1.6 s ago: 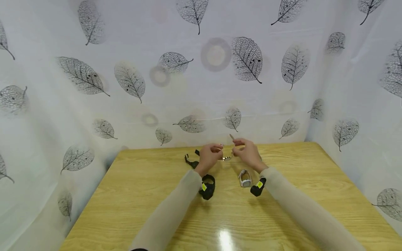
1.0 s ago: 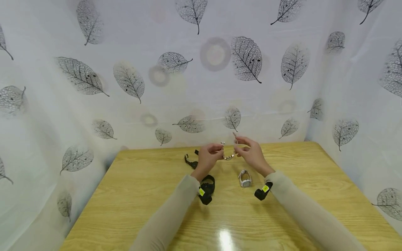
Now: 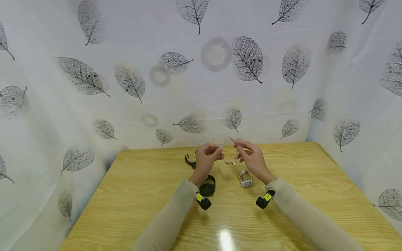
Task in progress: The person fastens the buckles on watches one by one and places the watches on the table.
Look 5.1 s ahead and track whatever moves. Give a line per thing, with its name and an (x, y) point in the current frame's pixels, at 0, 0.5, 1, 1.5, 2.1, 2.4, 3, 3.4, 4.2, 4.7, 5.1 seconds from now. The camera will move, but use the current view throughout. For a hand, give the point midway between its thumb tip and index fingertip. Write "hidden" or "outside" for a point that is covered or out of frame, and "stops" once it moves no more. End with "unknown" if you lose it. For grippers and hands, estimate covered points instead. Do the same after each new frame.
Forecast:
white-strap watch with round gold case: (230, 157) (230, 158) (229, 159) (228, 160) (227, 162) (227, 163) stops
left hand: (222, 148) (223, 150) (222, 150) (224, 149) (224, 148) (224, 149) (223, 153) (224, 154) (227, 156) (224, 152) (222, 154)
right hand: (235, 145) (234, 146) (234, 148) (232, 149) (231, 152) (230, 153) (231, 155) (230, 155) stops

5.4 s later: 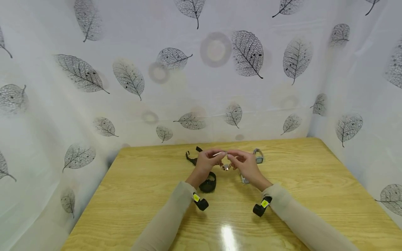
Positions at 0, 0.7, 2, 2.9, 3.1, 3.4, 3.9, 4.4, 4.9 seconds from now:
right hand: (227, 155) (227, 155) (220, 148) (229, 142) stops

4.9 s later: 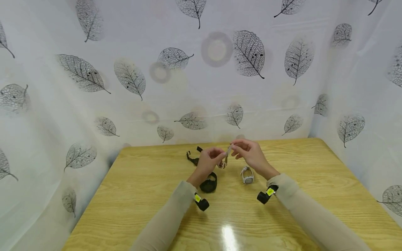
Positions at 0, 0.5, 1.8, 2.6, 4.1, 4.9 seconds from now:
right hand: (231, 145) (232, 145) (230, 147) (228, 148) (226, 155) (226, 152)

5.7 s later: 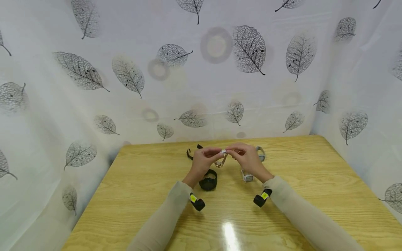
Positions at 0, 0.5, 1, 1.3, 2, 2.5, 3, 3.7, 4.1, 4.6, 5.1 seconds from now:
white-strap watch with round gold case: (220, 160) (220, 161) (220, 159) (220, 161) (219, 153) (221, 152) (223, 151) (224, 150) (225, 153) stops
left hand: (222, 152) (223, 152) (221, 150) (222, 150) (216, 143) (218, 143) (219, 149) (221, 147) (222, 149) stops

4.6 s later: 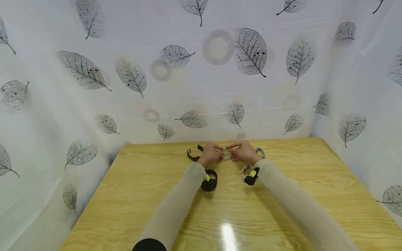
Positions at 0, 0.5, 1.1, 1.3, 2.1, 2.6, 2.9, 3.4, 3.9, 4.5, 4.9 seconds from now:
left hand: (224, 152) (225, 152) (225, 151) (224, 150) (213, 143) (198, 144) (194, 145) (190, 147) (189, 150) (191, 153) (192, 153)
right hand: (229, 149) (230, 149) (230, 149) (230, 148) (225, 142) (215, 143) (211, 144) (205, 146) (203, 149) stops

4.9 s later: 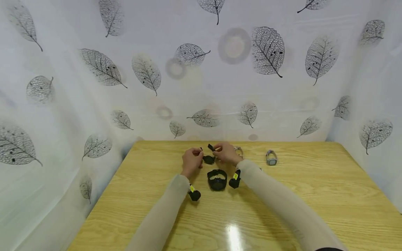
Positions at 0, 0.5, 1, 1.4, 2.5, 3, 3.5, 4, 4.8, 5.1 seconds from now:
slim black watch: (209, 157) (209, 157) (208, 157) (209, 156) (212, 147) (213, 150) (216, 152) (217, 153) (220, 155) (220, 155)
left hand: (203, 152) (203, 153) (203, 154) (202, 152) (205, 144) (207, 146) (206, 143) (207, 141) (212, 146) (212, 146)
right hand: (213, 151) (213, 151) (213, 150) (212, 148) (218, 137) (219, 137) (221, 140) (221, 145) stops

